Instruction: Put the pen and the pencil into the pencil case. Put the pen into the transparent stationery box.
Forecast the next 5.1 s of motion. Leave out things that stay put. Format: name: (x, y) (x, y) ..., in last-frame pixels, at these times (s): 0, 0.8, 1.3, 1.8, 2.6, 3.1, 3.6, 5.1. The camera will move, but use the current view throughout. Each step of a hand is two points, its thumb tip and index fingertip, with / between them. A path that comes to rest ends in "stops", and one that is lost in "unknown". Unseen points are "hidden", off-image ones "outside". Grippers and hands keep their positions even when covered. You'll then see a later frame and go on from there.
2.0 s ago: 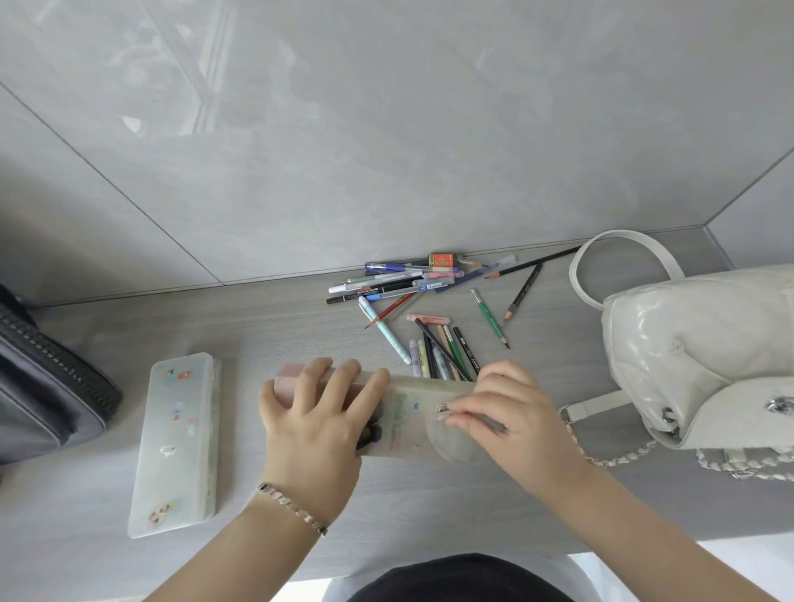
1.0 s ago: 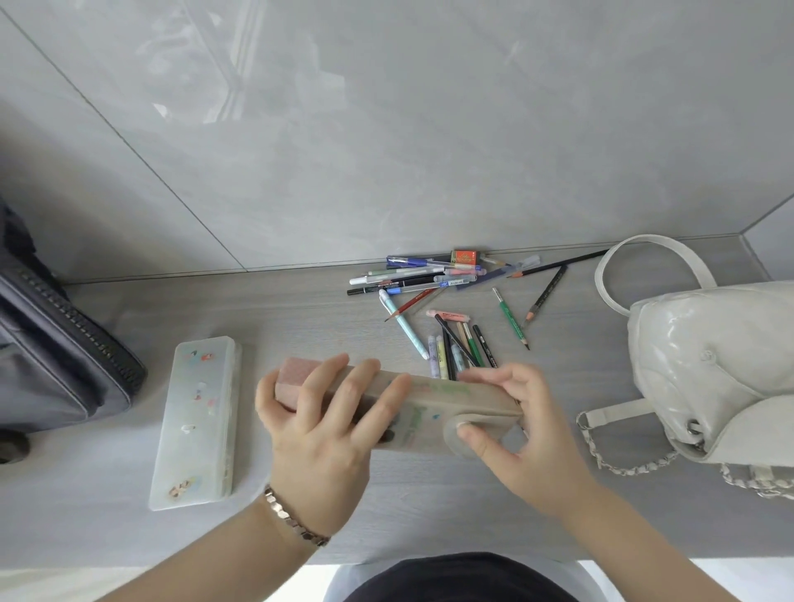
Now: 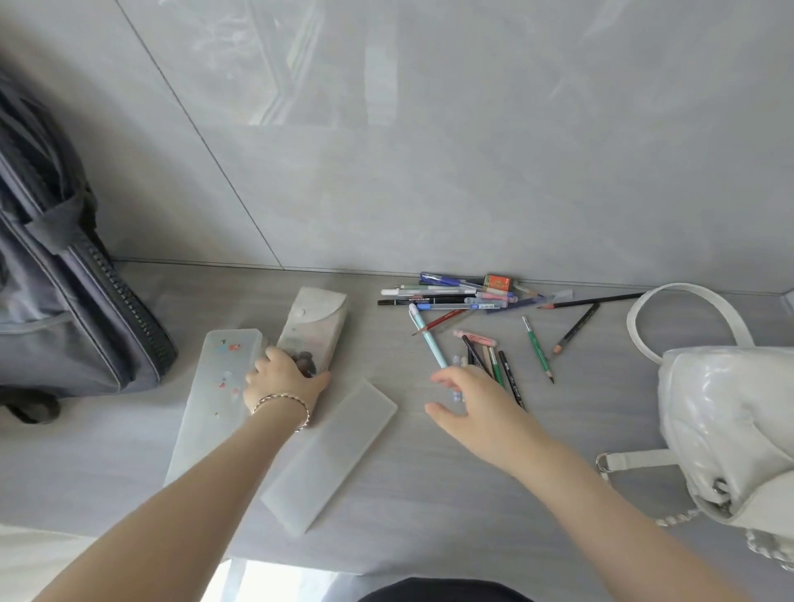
transparent stationery box with stickers: (217, 400) (270, 347) (447, 418) (450, 398) (419, 387) (416, 390) (455, 432) (460, 409)
short blue and pink tubes: (491, 300) (491, 300) (491, 300) hidden hidden (507, 281) (450, 328) (439, 326)
left hand: (328, 372)/(281, 362) (308, 336)/(251, 287) (456, 385)/(400, 331) (380, 373)/(410, 373) (350, 324)/(376, 356) (348, 331)/(372, 362) (418, 351)/(425, 382) (421, 333)/(430, 365)
right hand: (424, 397)/(426, 368) (421, 400)/(413, 387) (451, 404)/(484, 429) (528, 365)/(496, 370) (498, 316)/(490, 308) (518, 292)/(508, 278) (446, 316)/(439, 327) (450, 331)/(444, 307)

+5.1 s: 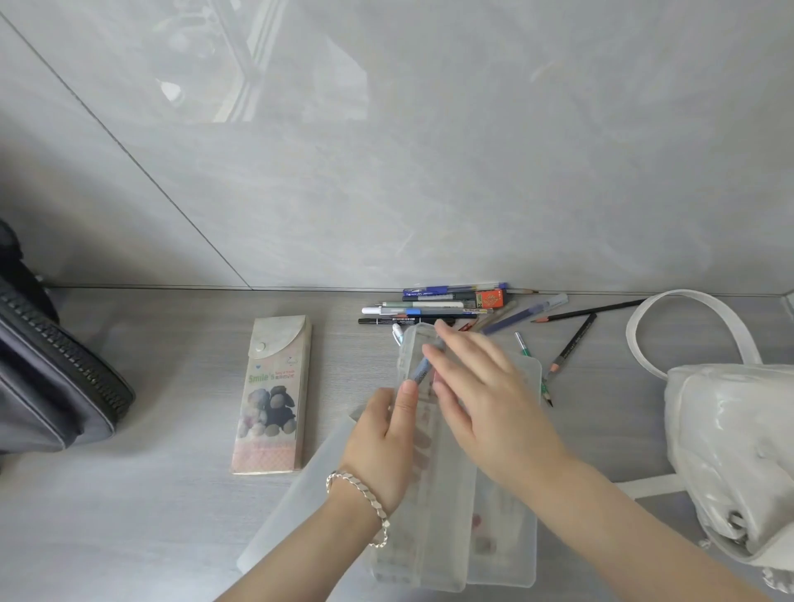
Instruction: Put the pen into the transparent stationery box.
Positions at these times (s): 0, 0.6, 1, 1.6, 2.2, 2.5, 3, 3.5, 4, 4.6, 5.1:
transparent stationery box with stickers: (453, 465) (427, 442) (424, 431) (416, 472) (423, 461) (423, 472) (419, 462) (395, 482) (429, 515) (353, 481) (356, 491)
short blue and pink tubes: (424, 370) (425, 359) (406, 349) (384, 390) (385, 378) (388, 386) (376, 377) (353, 397) (340, 394) (323, 391) (317, 401)
orange and black eraser: (490, 298) (490, 298) (486, 294) (450, 350) (386, 448) (390, 456) (375, 438) (350, 460) (401, 474) (311, 453) (309, 465)
short salmon-pink tube: (473, 358) (473, 358) (473, 358) (473, 358) (473, 358) (473, 358) (473, 358) (463, 334) (400, 395) (307, 387) (300, 396)
left hand: (404, 374)/(417, 409) (399, 361)/(397, 397) (381, 355)/(378, 394) (360, 393)/(372, 435) (346, 394)/(376, 411) (348, 401)/(375, 420) (343, 389)/(364, 407) (323, 407)/(351, 430) (371, 413)/(394, 439) (308, 382)/(329, 405) (288, 403)/(304, 436)
right hand: (437, 374)/(429, 342) (446, 343)/(434, 347) (487, 319)/(471, 288) (514, 314)/(486, 291) (393, 464)/(379, 450) (392, 475)/(382, 449) (412, 393)/(410, 390) (469, 344)/(454, 332) (382, 391)/(388, 347) (485, 407)/(477, 397) (451, 390)/(456, 379)

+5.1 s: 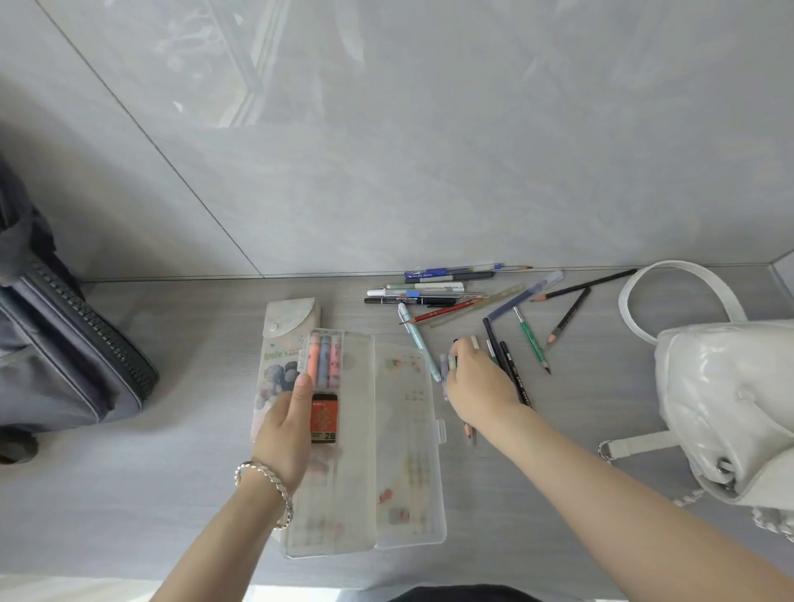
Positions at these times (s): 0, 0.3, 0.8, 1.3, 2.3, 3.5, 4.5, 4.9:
transparent stationery box with stickers: (367, 443) (373, 450) (379, 411) (406, 384) (407, 381) (419, 393) (429, 363) (412, 363)
short blue and pink tubes: (329, 362) (334, 366) (320, 355) (343, 335) (345, 338) (365, 338) (385, 299) (364, 299)
orange and black eraser: (324, 418) (330, 423) (341, 407) (375, 385) (382, 384) (390, 391) (391, 351) (372, 350)
short salmon-pink tube: (313, 360) (319, 365) (303, 359) (329, 343) (328, 347) (349, 344) (373, 298) (351, 298)
short yellow, green and purple tubes: (450, 370) (441, 366) (438, 403) (405, 447) (430, 459) (417, 485) (410, 413) (391, 407)
blue and clear pen refills: (519, 298) (519, 298) (519, 298) (519, 298) (519, 298) (519, 298) (512, 304) (502, 291)
left hand: (302, 366)/(318, 395) (311, 368)/(331, 399) (306, 366)/(337, 385) (340, 358)/(332, 345) (344, 349)/(359, 366) (357, 352)/(378, 378) (365, 315)/(383, 328) (343, 315)/(358, 321)
right hand: (454, 360)/(457, 351) (453, 368)/(457, 362) (412, 368)/(408, 363) (392, 437)/(390, 426) (425, 406)/(400, 404) (401, 446)/(392, 440) (534, 307)/(524, 293) (500, 298)/(501, 285)

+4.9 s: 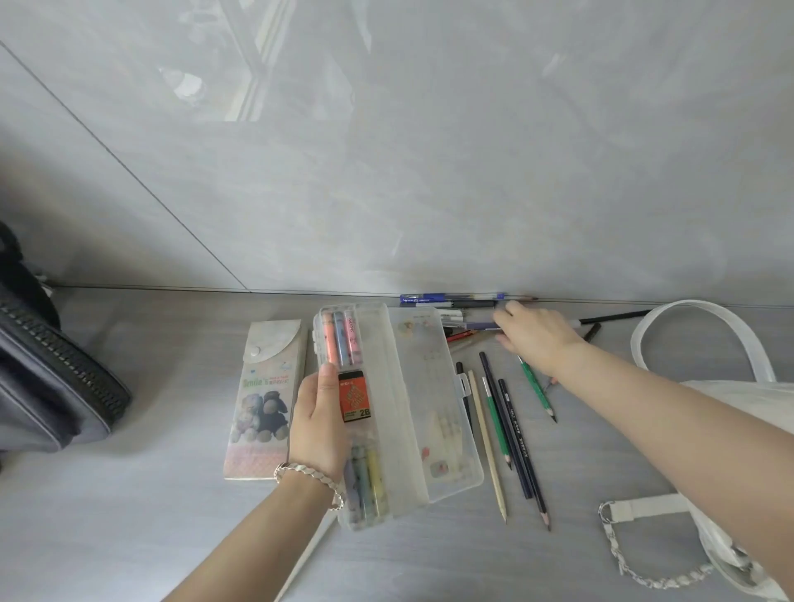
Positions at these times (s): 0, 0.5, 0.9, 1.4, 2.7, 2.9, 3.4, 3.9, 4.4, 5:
transparent stationery box with stickers: (397, 412) (393, 432) (395, 475) (405, 493) (420, 483) (425, 484) (402, 469) (363, 430) (364, 441) (415, 491)
short blue and pink tubes: (347, 338) (325, 357) (342, 386) (344, 403) (362, 388) (374, 389) (362, 384) (325, 358) (311, 367) (366, 399)
orange and black eraser: (354, 396) (330, 416) (339, 451) (345, 470) (364, 458) (370, 459) (356, 447) (323, 415) (312, 425) (362, 465)
short salmon-pink tube: (331, 340) (308, 360) (323, 388) (325, 406) (344, 391) (355, 390) (345, 383) (309, 357) (294, 369) (348, 399)
short yellow, green and purple tubes: (363, 484) (337, 512) (335, 556) (346, 585) (368, 568) (366, 572) (345, 548) (318, 502) (313, 518) (358, 574)
blue and clear pen refills: (502, 325) (513, 318) (411, 439) (423, 435) (399, 534) (408, 528) (377, 515) (338, 451) (337, 467) (398, 542)
black marker and blue-grip pen: (400, 338) (400, 338) (400, 338) (400, 338) (400, 338) (400, 338) (400, 338) (401, 324) (412, 308) (424, 486)
left hand: (322, 356)/(340, 361) (301, 366)/(329, 383) (311, 400)/(341, 423) (315, 420)/(353, 442) (331, 414)/(367, 429) (340, 412)/(374, 431) (328, 400)/(355, 423) (297, 376)/(323, 398) (283, 383)/(316, 402) (334, 415)/(365, 440)
right hand: (500, 330)/(503, 314) (555, 306)/(526, 298) (454, 390)/(418, 401) (437, 432)/(395, 374) (388, 449)/(394, 428) (397, 417)/(400, 382) (378, 427)/(391, 382) (423, 327)/(429, 312) (431, 318)/(439, 315) (426, 416)/(432, 438)

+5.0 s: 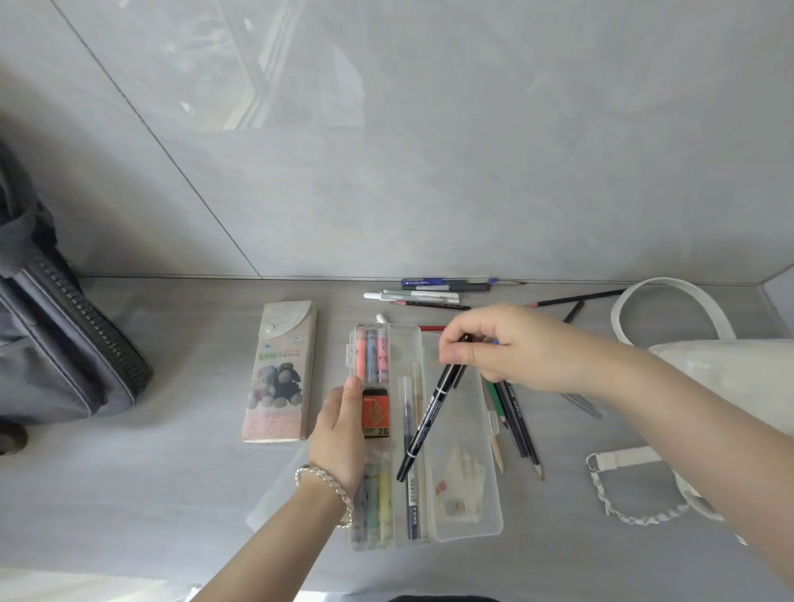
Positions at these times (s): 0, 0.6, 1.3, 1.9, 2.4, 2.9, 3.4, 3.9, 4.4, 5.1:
transparent stationery box with stickers: (422, 434) (446, 450) (445, 453) (435, 432) (427, 422) (429, 433) (424, 436) (405, 452) (410, 446) (410, 406)
short blue and pink tubes: (377, 356) (389, 366) (391, 364) (384, 347) (368, 343) hidden hidden hidden hidden hidden
orange and black eraser: (375, 413) (392, 427) (393, 427) (386, 414) (371, 405) (408, 412) hidden hidden hidden hidden
short salmon-pink tube: (361, 356) (372, 369) (374, 366) (367, 350) (352, 345) hidden hidden hidden hidden hidden
short yellow, green and purple tubes: (373, 504) (398, 528) (400, 530) (391, 511) (380, 502) hidden hidden hidden hidden hidden
blue and clear pen refills: (412, 457) (437, 476) (439, 479) (431, 466) (416, 452) hidden hidden hidden hidden hidden
black marker and blue-grip pen: (434, 403) (475, 455) (432, 475) (421, 459) (409, 451) hidden hidden hidden hidden hidden
left hand: (350, 369)/(376, 393) (359, 383)/(390, 407) (358, 381)/(393, 399) (356, 371)/(387, 388) (337, 364)/(365, 365) (389, 362)/(432, 380) (420, 398)/(414, 407) (414, 387)/(387, 398) (398, 377)/(412, 392) (333, 345)/(351, 375)
right hand: (433, 352)/(440, 366) (467, 331)/(443, 336) (425, 458)/(434, 370) (412, 440)/(420, 375) (531, 365)/(504, 367) (414, 449)/(448, 363) (426, 442)/(439, 403) (398, 432)/(401, 382) (434, 392)/(417, 356) (478, 373)/(441, 365)

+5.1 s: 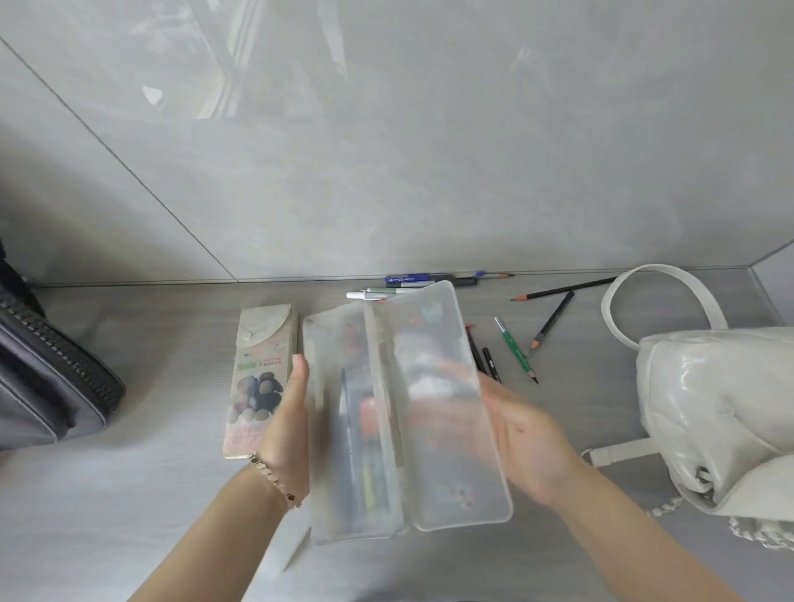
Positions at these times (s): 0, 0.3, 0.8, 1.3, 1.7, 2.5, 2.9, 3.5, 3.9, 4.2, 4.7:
transparent stationery box with stickers: (397, 416) (367, 405) (348, 399) (365, 394) (369, 412) (371, 432) (379, 430) (339, 381) (318, 393) (328, 394) (372, 409)
orange and black eraser: hidden (349, 406) (329, 400) (354, 395) hidden hidden hidden hidden hidden hidden hidden
blue pen and black pen: (433, 279) (433, 279) (427, 282) (400, 338) (395, 404) (360, 433) (350, 398) (338, 399) (321, 407) (335, 406) (365, 392)
white pen and green-white pen: (388, 293) (388, 293) (388, 293) (388, 293) (388, 293) (388, 293) (388, 293) (408, 291) (396, 289) (405, 303) (360, 412)
left hand: (313, 355)/(334, 386) (312, 332)/(318, 358) (281, 328)/(308, 349) (297, 351)/(320, 365) (304, 359)/(329, 390) (301, 375)/(330, 387) (310, 370)/(338, 377) (269, 328)/(294, 356) (250, 348)/(268, 375) (253, 344)/(279, 358) (302, 367)/(317, 376)
right hand: (466, 380)/(428, 371) (478, 313)/(459, 305) (455, 293)/(448, 279) (406, 358)/(428, 391) (413, 393)/(366, 384) (359, 466)/(363, 407) (355, 430)/(357, 375) (413, 292)/(407, 281) (406, 294)/(413, 292) (408, 317)/(396, 313) (374, 429)/(359, 402)

